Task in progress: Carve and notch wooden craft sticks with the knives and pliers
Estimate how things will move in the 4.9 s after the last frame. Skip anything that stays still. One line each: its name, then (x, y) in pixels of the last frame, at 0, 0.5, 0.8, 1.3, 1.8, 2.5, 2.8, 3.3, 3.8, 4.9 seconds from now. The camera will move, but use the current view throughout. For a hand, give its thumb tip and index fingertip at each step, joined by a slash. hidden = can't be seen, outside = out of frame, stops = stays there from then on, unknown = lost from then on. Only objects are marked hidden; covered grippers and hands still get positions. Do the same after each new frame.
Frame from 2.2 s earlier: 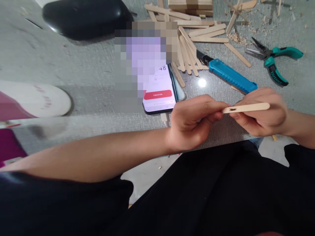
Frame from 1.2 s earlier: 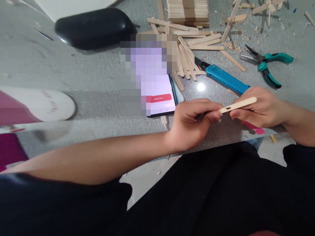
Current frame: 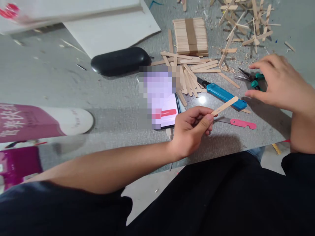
wooden craft stick with a slot: (225, 106) (216, 101) (215, 100) (215, 101) (218, 105) (226, 107) (228, 109) (215, 103) (237, 101) (237, 81)
thin wooden skewer: (246, 111) (246, 111) (250, 109) (259, 106) (230, 108) (215, 118) (225, 129) (240, 143) (252, 156) (242, 117)
left hand: (220, 115)/(215, 119) (213, 108)/(209, 114) (215, 109)/(208, 115) (216, 111)/(208, 116) (219, 115)/(212, 118) (227, 121)/(220, 122) (229, 121)/(222, 123) (213, 111)/(211, 113) (230, 151)/(237, 155) (228, 115)/(220, 119)
right hand: (244, 93)/(247, 69) (246, 93)/(252, 85) (245, 108)/(248, 110) (256, 108)/(262, 109) (233, 103)/(234, 106) (224, 114)/(223, 115) (223, 114)/(222, 117) (240, 88)/(242, 94) (241, 106)/(232, 114) (235, 90)/(236, 94)

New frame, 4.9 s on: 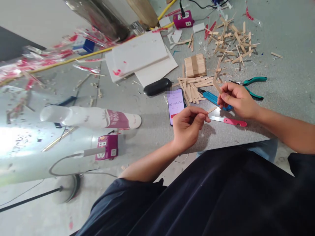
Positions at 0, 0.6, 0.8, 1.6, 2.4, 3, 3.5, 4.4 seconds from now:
wooden craft stick with a slot: (218, 88) (217, 98) (219, 106) (210, 108) stops
plain wooden craft stick: hidden hidden hidden (210, 112) (202, 104) (201, 107) (202, 106) (199, 106)
blue utility knife: (211, 97) (211, 97) (211, 97) (207, 99) (225, 95) (221, 105) (223, 108) (222, 111)
left hand: (206, 111)/(206, 116) (213, 123)/(216, 108) (212, 122)/(215, 109) (204, 118)/(210, 123) (203, 109)/(206, 115) (200, 110)/(204, 120) (200, 112)/(205, 119) (201, 111)/(204, 122)
right hand: (214, 95)/(221, 98) (218, 103)/(221, 106) (217, 111)/(217, 112) (216, 107)/(214, 103) (224, 100)/(222, 94) (218, 112)/(224, 109) (217, 116)/(226, 112) (216, 118)/(226, 114)

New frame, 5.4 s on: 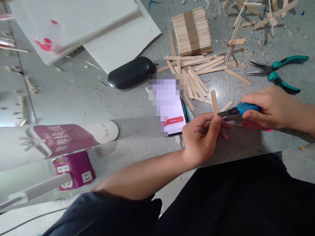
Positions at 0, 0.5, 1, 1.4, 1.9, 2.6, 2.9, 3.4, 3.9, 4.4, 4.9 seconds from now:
plain wooden craft stick: (215, 105) (214, 104) (214, 105) (211, 109) (214, 105) (215, 105) (215, 105) (215, 105) (217, 108) (224, 112) (233, 117)
blue utility knife: (246, 109) (245, 109) (246, 112) (257, 88) (248, 110) (247, 110) (247, 111) (247, 110) (250, 113) (250, 89) (247, 85)
left hand: (222, 115)/(224, 122) (223, 114)/(223, 122) (221, 115)/(223, 123) (219, 118)/(220, 124) (224, 115)/(222, 122) (227, 115)/(222, 124) (224, 114)/(221, 124) (223, 115)/(221, 123) (223, 121)/(223, 129) (222, 122)/(228, 120) (228, 123)/(234, 120)
right hand: (238, 118)/(252, 114) (237, 115)/(250, 114) (238, 120)/(259, 115) (243, 90)/(266, 96) (241, 114)/(262, 117) (237, 115)/(256, 117) (241, 115)/(258, 117) (239, 113)/(258, 117) (240, 121)/(269, 116) (248, 85)/(252, 94) (237, 106)/(238, 96)

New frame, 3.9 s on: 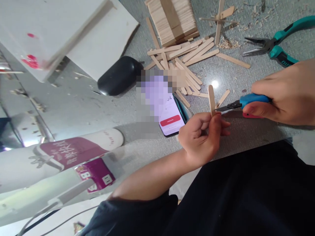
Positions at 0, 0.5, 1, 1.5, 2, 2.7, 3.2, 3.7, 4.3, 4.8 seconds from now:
wooden craft stick with a slot: (222, 98) (222, 98) (222, 98) (222, 98) (221, 96) (211, 97) stops
plain wooden craft stick: (212, 101) (221, 104) (233, 108) (231, 102) (234, 88) (233, 98) (234, 90) (226, 97) (226, 67) (229, 63)
blue utility knife: (251, 101) (249, 72) (245, 67) (244, 79) (250, 62) (248, 74) (251, 77) (248, 90) (249, 67) (257, 51)
small pink folding knife: (250, 115) (250, 115) (250, 115) (250, 115) (250, 115) (250, 115) (245, 127) (246, 125) (244, 119) (247, 107)
left hand: (220, 115)/(222, 123) (220, 115)/(226, 112) (227, 116)/(234, 111) (237, 132)/(241, 127) (234, 127)/(231, 113) (245, 139)/(253, 125) (243, 131)/(242, 110) (242, 130)/(237, 107) (248, 140)/(251, 128) (250, 145)/(262, 132)
right hand: (239, 113)/(274, 101) (244, 68)/(253, 78) (236, 95)/(236, 84) (246, 95)/(248, 86) (247, 83)/(248, 74) (247, 91)/(249, 84) (248, 86)/(243, 82) (260, 90)/(249, 94) (247, 74)/(247, 76) (245, 77)/(248, 76)

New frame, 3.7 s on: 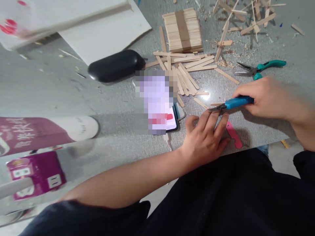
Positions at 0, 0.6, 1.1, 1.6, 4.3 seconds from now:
plain wooden craft stick: (217, 105) (220, 81) (223, 78) hidden (222, 108)
blue utility knife: (235, 102) (237, 84) (244, 73) hidden (268, 111)
small pink folding knife: (231, 131) (230, 126) (233, 116) (246, 109) (246, 109)
left hand: (227, 136)/(225, 114) (232, 145)/(235, 135) (234, 150)/(244, 138) (232, 143)/(231, 135) (228, 140)/(228, 112)
right hand: (245, 103)/(236, 105) (236, 89)/(236, 91) (234, 90)/(236, 90) unknown

